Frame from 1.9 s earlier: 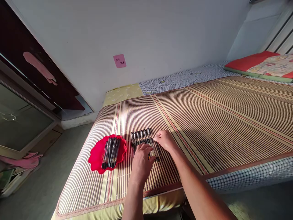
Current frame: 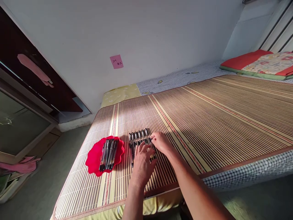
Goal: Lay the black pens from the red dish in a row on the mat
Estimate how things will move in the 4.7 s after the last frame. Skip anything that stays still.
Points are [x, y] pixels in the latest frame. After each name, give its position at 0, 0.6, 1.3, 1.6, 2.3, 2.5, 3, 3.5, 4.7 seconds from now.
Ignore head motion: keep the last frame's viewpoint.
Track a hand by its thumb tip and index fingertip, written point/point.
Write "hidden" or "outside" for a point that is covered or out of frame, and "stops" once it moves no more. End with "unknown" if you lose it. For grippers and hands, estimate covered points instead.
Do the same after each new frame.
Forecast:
left hand: [154, 160]/[156, 155] [155, 160]/[157, 153] [156, 157]/[157, 154] [153, 156]/[157, 154] [150, 156]/[156, 153] [147, 155]/[156, 151] [148, 156]/[157, 153] [150, 155]/[156, 153] [152, 156]/[158, 156]

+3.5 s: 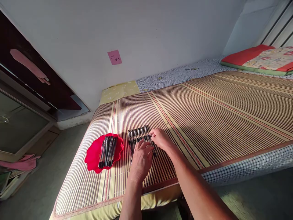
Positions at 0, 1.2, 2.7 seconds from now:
left hand: [149, 152]/[155, 149] [151, 153]/[157, 152] [134, 145]/[138, 142]

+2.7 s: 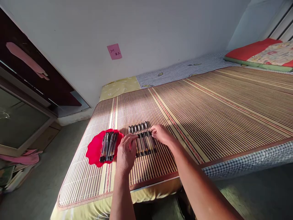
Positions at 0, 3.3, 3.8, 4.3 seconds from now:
black pen with clear barrel: hidden hidden [104, 144] [108, 172]
left hand: [134, 141]/[138, 137] [85, 208]/[90, 204] [107, 149]/[104, 151] [114, 165]/[114, 165]

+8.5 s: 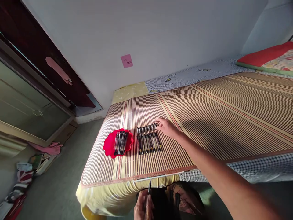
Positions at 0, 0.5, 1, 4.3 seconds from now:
black pen with clear barrel: [150, 189] [157, 195] [165, 197] [186, 218]
left hand: [150, 196]/[150, 193] [159, 198]/[156, 192] [167, 196]/[163, 191] outside
right hand: [156, 129]/[153, 124] [159, 185]/[161, 185] [168, 187]/[169, 188] [186, 188]/[180, 187]

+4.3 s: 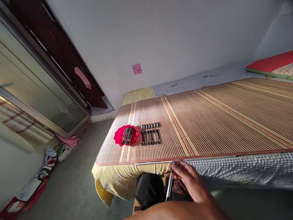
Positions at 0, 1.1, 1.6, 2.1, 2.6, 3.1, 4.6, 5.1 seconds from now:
black pen with clear barrel: [170, 183] [160, 169] [161, 169] [164, 169] [163, 179] [156, 165] [164, 137] [164, 137]
thin pen ink refill: hidden hidden hidden hidden [173, 158] [170, 160] [163, 131] [163, 134]
left hand: outside/[230, 219] [163, 169]/[162, 169] [159, 163]/[164, 175] [165, 167]/[167, 175] [170, 178]/[164, 184] [167, 167]/[164, 172] [152, 171]/[154, 175] [152, 171]/[154, 176]
right hand: [172, 163]/[170, 166] [160, 159]/[155, 162] [160, 156]/[160, 161] [163, 157]/[161, 160] [179, 145]/[178, 144] [175, 149]/[172, 148] [159, 128]/[161, 129] [161, 129]/[162, 130]

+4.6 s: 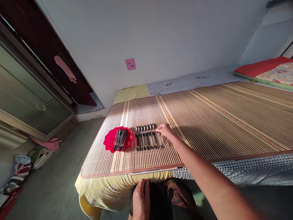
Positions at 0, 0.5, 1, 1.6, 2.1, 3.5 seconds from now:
right hand: [155, 130]/[157, 131] [157, 131]/[158, 133] [160, 140]/[157, 137] stops

